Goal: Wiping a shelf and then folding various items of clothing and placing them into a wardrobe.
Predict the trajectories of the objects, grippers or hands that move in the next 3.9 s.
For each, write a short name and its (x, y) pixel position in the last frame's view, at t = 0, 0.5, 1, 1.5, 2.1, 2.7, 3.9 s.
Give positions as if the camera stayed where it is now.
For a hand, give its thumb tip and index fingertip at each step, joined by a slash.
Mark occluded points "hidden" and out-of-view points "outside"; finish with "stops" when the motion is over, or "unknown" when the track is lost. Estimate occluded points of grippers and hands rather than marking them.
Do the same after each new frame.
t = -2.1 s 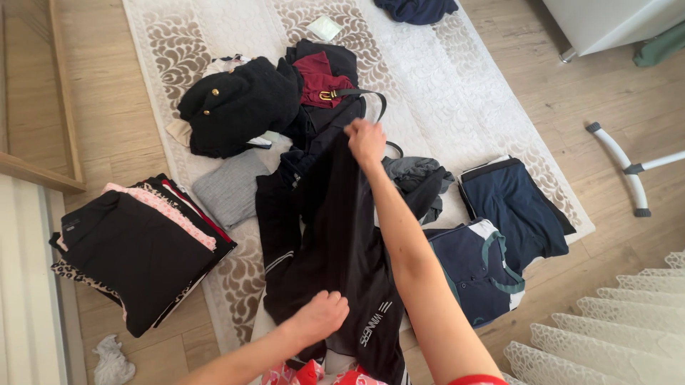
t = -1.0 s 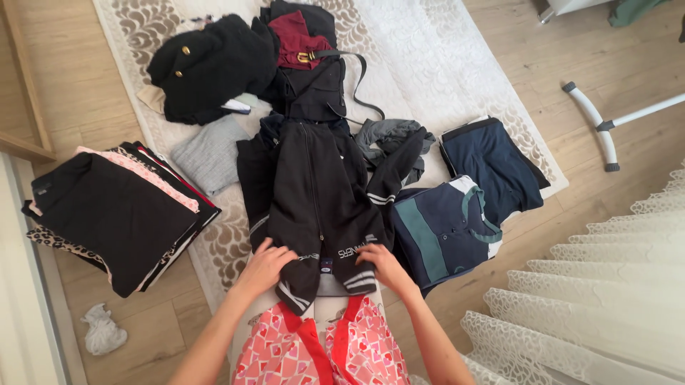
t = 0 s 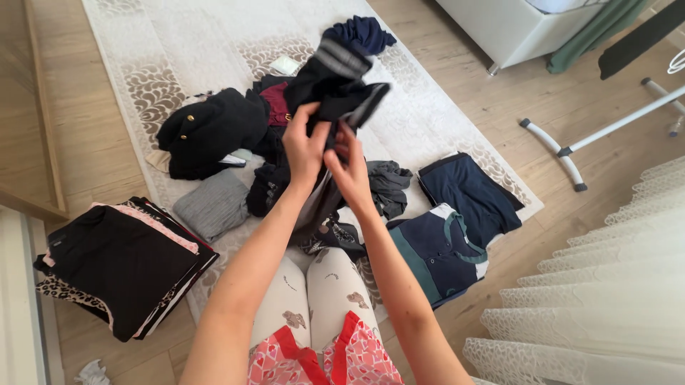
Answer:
black track jacket with white lettering and striped collar: (321, 144) (309, 174) (319, 140) (298, 212) (298, 214) (300, 225) (303, 225)
left hand: (325, 118)/(316, 107) (271, 118)/(266, 99) (237, 75)/(221, 74) (249, 283)/(260, 271) (274, 276)/(273, 266) (251, 298)/(259, 291) (248, 294)/(250, 287)
right hand: (332, 150)/(344, 127) (386, 106)/(375, 103) (426, 87)/(425, 93) (357, 268)/(347, 264) (341, 265)/(336, 254) (357, 278)/(353, 269) (370, 284)/(367, 274)

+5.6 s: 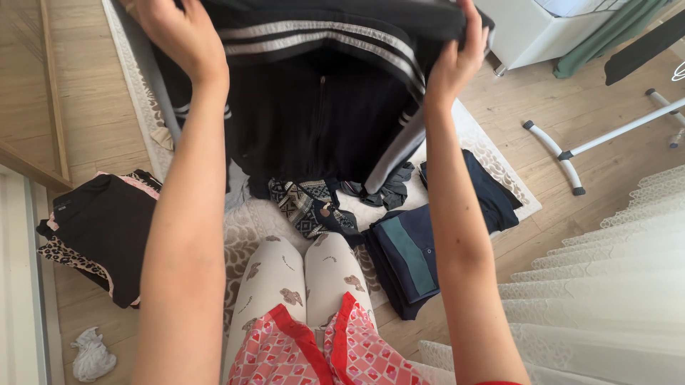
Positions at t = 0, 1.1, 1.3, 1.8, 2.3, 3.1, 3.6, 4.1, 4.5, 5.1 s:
black track jacket with white lettering and striped collar: (316, 96) (329, 81) (331, 158) (308, 226) (309, 246) (311, 236) (317, 206) (313, 203) (312, 214) (313, 203)
left hand: outside outside/(292, 8) (281, 130)/(313, 140) (297, 272)/(302, 278) (294, 211)/(295, 213) (310, 193)/(307, 185) (292, 196)/(304, 209) (290, 203)/(286, 201) (277, 222)/(271, 226) (300, 173)/(292, 172)
right hand: (453, 34)/(465, 1) (435, 24)/(394, 31) (400, 131)/(364, 161) (336, 258)/(323, 267) (322, 301)/(307, 293) (311, 288)/(302, 288) (339, 193)/(327, 192) (347, 195)/(345, 196) (348, 220)/(351, 226) (329, 177)/(339, 172)

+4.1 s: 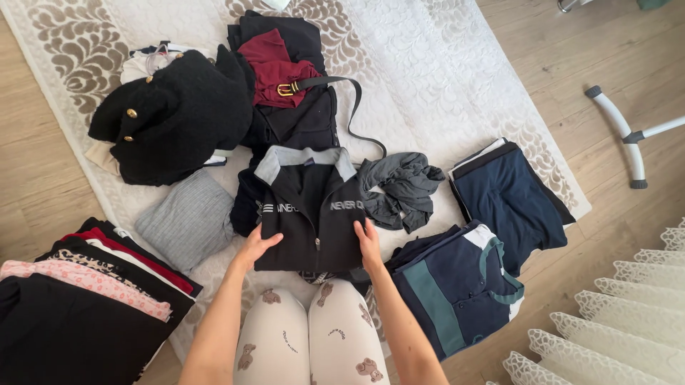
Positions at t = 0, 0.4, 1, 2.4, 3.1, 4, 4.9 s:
black track jacket with white lettering and striped collar: (311, 214) (310, 224) (312, 225) (315, 221) (314, 234) stops
plain black zip-up hoodie: (300, 123) (300, 123) (300, 123) (300, 123) (300, 123) (303, 118) (391, 86)
left hand: (281, 235)/(277, 223) (266, 254)/(259, 255) (295, 201)/(284, 198) (294, 244)/(264, 246) (338, 249)/(327, 205) (338, 239)/(322, 198) (278, 131)/(273, 121)
right hand: (355, 222)/(352, 217) (354, 249)/(357, 254) (333, 204)/(347, 194) (339, 250)/(368, 247) (333, 182)/(346, 166) (339, 102)/(342, 105) (619, 26)/(573, 2)

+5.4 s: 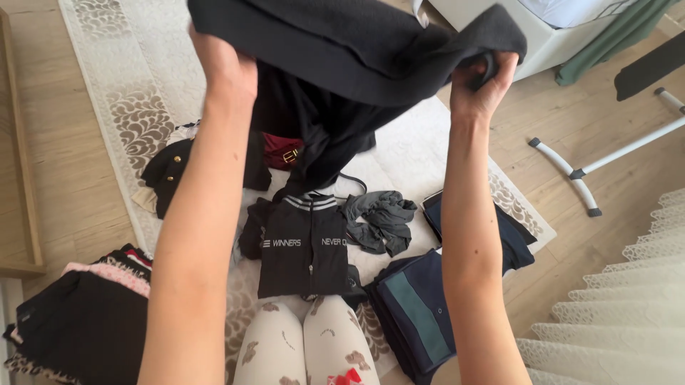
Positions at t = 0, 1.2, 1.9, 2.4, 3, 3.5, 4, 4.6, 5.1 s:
plain black zip-up hoodie: (342, 75) (319, 247) (314, 251) (307, 250) (307, 251) (309, 251) (307, 250) (303, 260) (303, 259)
left hand: (204, 0)/outside (230, 286)/(241, 291) (269, 337)/(283, 322) (312, 303)/(317, 316) (309, 294)/(316, 307) (292, 301)/(299, 299) (318, 295)/(318, 297) (328, 302)/(320, 313) (323, 298)/(311, 317)
right hand: (509, 45)/(495, 51) (434, 259)/(444, 257) (323, 332)/(327, 321) (322, 321)/(323, 317) (321, 322)/(329, 320) (326, 324)/(329, 327) (331, 320)/(330, 322) (324, 319)/(325, 325) (327, 314)/(328, 318)

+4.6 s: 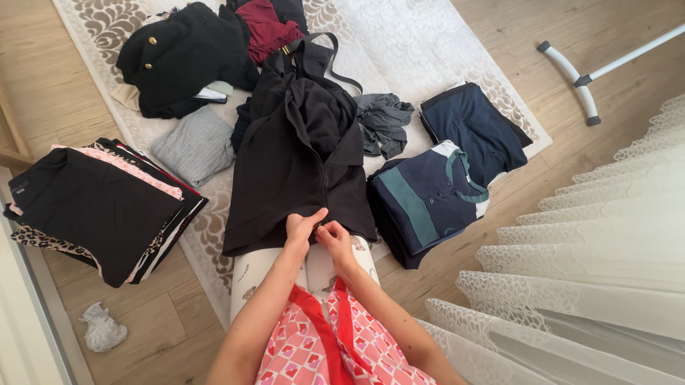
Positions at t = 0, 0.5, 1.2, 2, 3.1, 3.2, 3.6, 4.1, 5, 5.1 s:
left hand: (324, 210)/(316, 219) (319, 205)/(308, 222) (313, 204)/(314, 209) (317, 207)/(310, 223) (322, 237)/(319, 245) (321, 240)/(318, 248) (317, 258)/(309, 258) (302, 237)/(300, 244) (288, 88)/(286, 89) (281, 78)/(279, 79)
right hand: (319, 226)/(321, 230) (323, 222)/(324, 225) (327, 211)/(325, 212) (326, 210)/(325, 211) (331, 152)/(329, 157) (330, 142)/(328, 146) (329, 89)/(326, 92) (352, 104)/(351, 111) (342, 130)/(355, 118) (346, 125)/(351, 121)

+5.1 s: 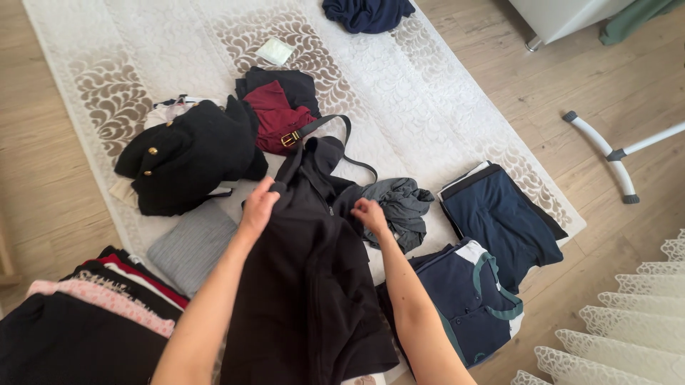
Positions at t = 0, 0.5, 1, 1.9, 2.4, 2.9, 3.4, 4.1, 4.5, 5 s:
plain black zip-up hoodie: (308, 276) (300, 270) (298, 262) (303, 288) (302, 275) (296, 269) (293, 283) (300, 296) stops
left hand: (275, 192)/(273, 192) (216, 235)/(217, 227) (263, 226)/(252, 218) (235, 205)/(228, 180) (249, 331)/(273, 315) (255, 330)/(256, 321) (272, 273)/(269, 254) (225, 266)/(230, 265) (215, 300)/(204, 276) (304, 276)/(294, 265)
right hand: (352, 212)/(357, 206) (350, 250)/(356, 243) (345, 217)/(349, 207) (390, 197)/(398, 182) (367, 312)/(370, 298) (285, 278)/(304, 271) (329, 235)/(318, 228) (383, 247)/(371, 238) (359, 249)/(348, 238) (345, 254)/(336, 253)

